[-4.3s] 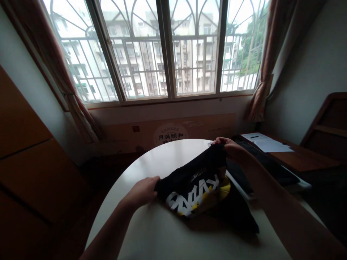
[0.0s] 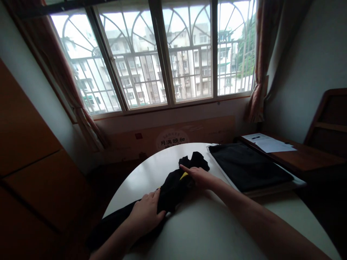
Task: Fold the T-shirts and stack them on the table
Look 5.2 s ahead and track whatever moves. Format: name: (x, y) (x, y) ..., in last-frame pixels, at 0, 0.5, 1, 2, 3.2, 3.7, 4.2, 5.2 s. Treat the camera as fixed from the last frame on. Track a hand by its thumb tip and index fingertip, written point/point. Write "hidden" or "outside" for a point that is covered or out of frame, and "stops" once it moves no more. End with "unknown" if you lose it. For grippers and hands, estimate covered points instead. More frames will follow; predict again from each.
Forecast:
black T-shirt with yellow and white print: (169, 191) (149, 198) (130, 183) (130, 189) (127, 184) (135, 179) (135, 184) (126, 180)
left hand: (163, 213)/(161, 189) (134, 229)/(142, 203) (115, 221)/(120, 204) (142, 179)/(147, 173) (119, 205)/(123, 203) (148, 158)/(147, 159) (158, 159)/(161, 159) (129, 191)/(128, 182)
right hand: (192, 184)/(180, 165) (197, 178)/(179, 168) (169, 156)/(168, 151) (163, 160)/(159, 156) (153, 168)/(152, 166) (155, 168)/(154, 166) (162, 165)/(160, 164) (161, 167)/(158, 160)

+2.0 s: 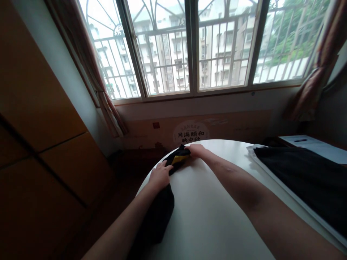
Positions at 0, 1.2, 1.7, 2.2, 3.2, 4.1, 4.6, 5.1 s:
black T-shirt with yellow and white print: (163, 194) (162, 190) (168, 179) (169, 188) (162, 186) (194, 197) stops
plain black T-shirt: (309, 181) (309, 181) (309, 181) (309, 181) (309, 181) (317, 172) (317, 168) (262, 238)
left hand: (168, 175)/(173, 168) (148, 213)/(152, 207) (172, 150)/(171, 151) (186, 154)/(188, 153) (157, 191)/(153, 178) (179, 191)/(169, 177) (252, 224)/(243, 211) (240, 213)/(227, 192)
right hand: (190, 155)/(184, 149) (180, 163)/(178, 161) (182, 164)/(181, 161) (190, 161)/(187, 159) (190, 164)/(186, 155) (306, 190)/(309, 190) outside/(342, 192) outside

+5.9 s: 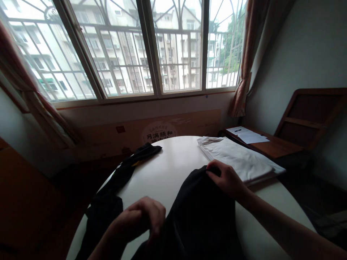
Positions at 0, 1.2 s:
plain black T-shirt: (201, 217) (189, 225)
left hand: (149, 209)/(156, 231) (178, 190)/(180, 187)
right hand: (208, 174)/(205, 172) (197, 212)/(186, 211)

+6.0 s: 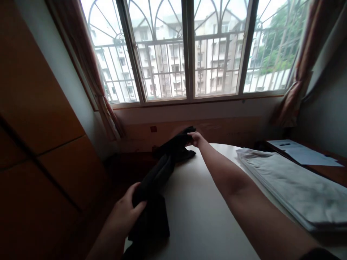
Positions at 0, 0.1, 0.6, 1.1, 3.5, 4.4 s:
plain black T-shirt: (163, 168) (161, 183) (158, 188) stops
off-white T-shirt: (296, 186) (296, 186) (296, 186) (322, 185) (241, 218) (266, 229)
left hand: (144, 200)/(142, 186) (147, 211)/(146, 194) (199, 224)/(191, 199) (250, 224)/(239, 230) unknown

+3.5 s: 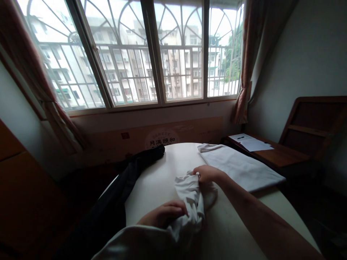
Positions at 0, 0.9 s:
right hand: (200, 180)/(193, 177) (188, 169)/(178, 161)

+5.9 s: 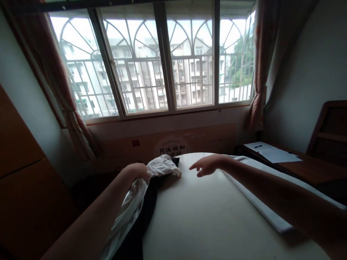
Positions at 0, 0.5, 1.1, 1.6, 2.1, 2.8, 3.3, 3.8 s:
off-white T-shirt: hidden (150, 174) (161, 251) stops
bright white T-shirt: (266, 202) (266, 202) (331, 195) hidden outside outside outside outside
right hand: (199, 177)/(189, 170) (251, 175)/(245, 169) (252, 177)/(253, 183) (264, 244)/(276, 255) (244, 221)/(229, 197) (248, 229)/(239, 215) (250, 227)/(248, 233) outside

